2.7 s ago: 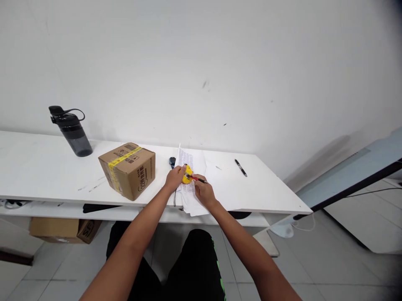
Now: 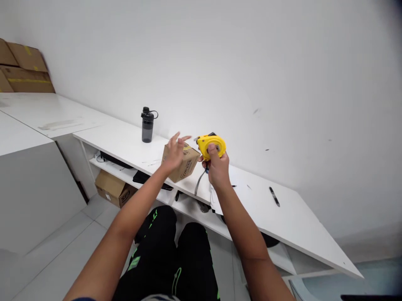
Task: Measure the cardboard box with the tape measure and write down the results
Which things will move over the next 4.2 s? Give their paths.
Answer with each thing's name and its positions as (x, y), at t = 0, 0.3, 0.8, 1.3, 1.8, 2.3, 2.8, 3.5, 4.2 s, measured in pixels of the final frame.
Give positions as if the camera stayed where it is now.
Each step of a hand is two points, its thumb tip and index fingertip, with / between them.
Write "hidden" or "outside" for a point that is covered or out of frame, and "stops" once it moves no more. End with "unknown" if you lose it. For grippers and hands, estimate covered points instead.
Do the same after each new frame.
yellow tape measure: (212, 146) (185, 139) (174, 142) (194, 155) (197, 155) (185, 145) (174, 139) (195, 136) (193, 147)
small cardboard box with yellow tape: (182, 163) (182, 163) (179, 165) (179, 163) (179, 163) (179, 163) (181, 164) (195, 168) (195, 170)
left hand: (183, 140)/(185, 137) (170, 149)/(167, 145) (170, 149)/(168, 144) (170, 148)/(171, 143) (172, 147)/(171, 144) (173, 147)/(173, 146) (171, 148)/(167, 141) (190, 152)/(185, 146) (190, 153)/(187, 147)
right hand: (207, 143)/(206, 143) (179, 138)/(187, 139) (170, 143)/(176, 136) (190, 158)/(195, 151) (192, 158)/(200, 153) (181, 148)/(188, 144) (171, 140)/(178, 135) (190, 139)/(197, 128) (191, 150)/(189, 142)

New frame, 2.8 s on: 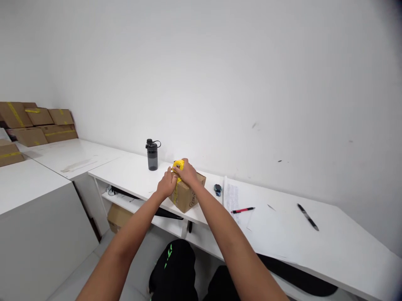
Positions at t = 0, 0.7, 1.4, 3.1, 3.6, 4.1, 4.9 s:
yellow tape measure: (178, 166) (198, 161) (197, 172) (186, 157) (170, 170) (173, 174) (208, 179)
small cardboard box with yellow tape: (187, 191) (203, 194) (202, 196) (184, 184) (177, 189) (182, 195) (183, 185)
left hand: (176, 175)/(171, 168) (195, 177)/(190, 171) (195, 179)/(192, 172) (168, 177)/(168, 175) (166, 179)/(161, 176) (170, 183)/(169, 174) (170, 182)/(172, 179)
right hand: (175, 167)/(181, 161) (193, 164)/(199, 152) (195, 176)/(193, 167) (182, 161)/(185, 150) (167, 174)/(166, 164) (170, 178)/(168, 168) (208, 185)/(203, 174)

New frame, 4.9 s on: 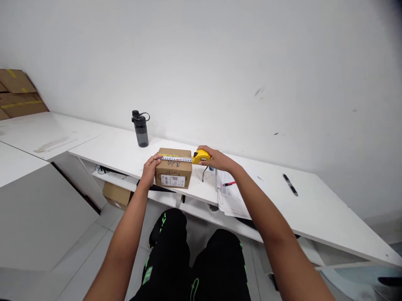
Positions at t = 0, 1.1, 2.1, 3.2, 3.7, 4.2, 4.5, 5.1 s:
yellow tape measure: (201, 156) (193, 186) (219, 181) stops
red and black pen: (229, 183) (229, 183) (248, 181) (248, 185) (248, 176) (246, 180) (251, 190) (248, 186)
left hand: (159, 161)/(162, 157) (191, 197)/(182, 174) (226, 185)/(221, 181) stops
right hand: (201, 162)/(195, 152) (201, 201)/(201, 174) (235, 181)/(239, 183) (238, 178)/(235, 178) (247, 178)/(251, 168) (246, 180)/(249, 169) (239, 178)/(234, 182) (234, 180)/(238, 189)

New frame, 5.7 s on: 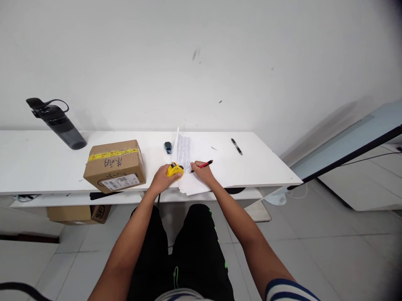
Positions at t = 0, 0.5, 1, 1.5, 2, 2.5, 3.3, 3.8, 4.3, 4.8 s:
yellow tape measure: (175, 170) (174, 170) (174, 170) (174, 170) (173, 171) (173, 170) (161, 173) (88, 163) (118, 156) (142, 150)
red and black pen: (202, 166) (201, 165) (202, 165) (203, 164) (202, 165) (204, 164) (191, 164) (180, 163) stops
left hand: (180, 174)/(175, 171) (180, 174)/(176, 171) (180, 174)/(175, 171) (180, 174)/(175, 170) (179, 174)/(174, 171) (179, 174)/(173, 173) (165, 197)/(155, 167) (102, 172)/(84, 164) (101, 172)/(90, 162) (98, 170)/(90, 163)
right hand: (191, 163)/(195, 171) (191, 164)/(194, 172) (192, 164)/(196, 171) (191, 163)/(194, 171) (192, 163)/(195, 170) (195, 158)/(194, 167) (181, 179)/(172, 160) (75, 163)/(78, 156) (106, 158)/(108, 152) (135, 152)/(134, 144)

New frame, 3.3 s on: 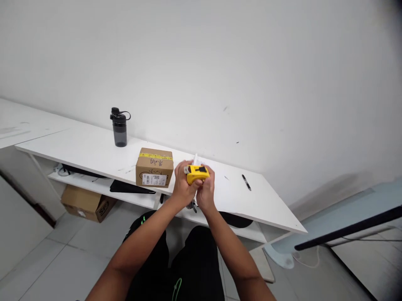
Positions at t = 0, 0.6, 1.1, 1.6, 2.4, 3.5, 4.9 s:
yellow tape measure: (197, 173) (140, 155) (161, 156) (178, 157) (145, 148) stops
red and black pen: (211, 180) (204, 175) stops
left hand: (201, 187)/(194, 168) (148, 163)/(135, 155) (146, 163)/(140, 155) (145, 162)/(139, 156) unknown
right hand: (211, 181)/(203, 169) (135, 152)/(136, 148) (155, 155)/(155, 152) (174, 157)/(173, 151) (141, 143)/(145, 143) (136, 145)/(145, 135) (142, 147)/(143, 136)

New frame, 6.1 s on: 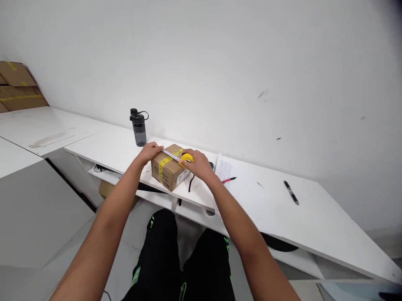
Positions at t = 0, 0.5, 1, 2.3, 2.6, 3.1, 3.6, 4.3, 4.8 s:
yellow tape measure: (187, 158) (184, 158) (183, 158) (187, 162) (187, 162) (204, 173) (179, 157) (162, 147) (182, 143)
small cardboard box with yellow tape: (170, 167) (170, 167) (170, 167) (170, 167) (170, 167) (170, 167) (170, 167) (171, 166) (162, 170)
left hand: (164, 148)/(159, 151) (163, 150)/(159, 150) (163, 150)/(160, 151) (163, 151)/(159, 152) (162, 151)/(159, 152) (162, 151)/(158, 152) (162, 152)/(160, 153) (158, 143)/(159, 149) (147, 162)/(151, 164)
right hand: (182, 161)/(181, 154) (181, 161)/(180, 153) (180, 161)/(179, 154) (182, 165)/(181, 153) (182, 166)/(184, 152) (198, 178)/(206, 157) (175, 160)/(179, 144) (161, 150)/(163, 136) (182, 137)/(196, 131)

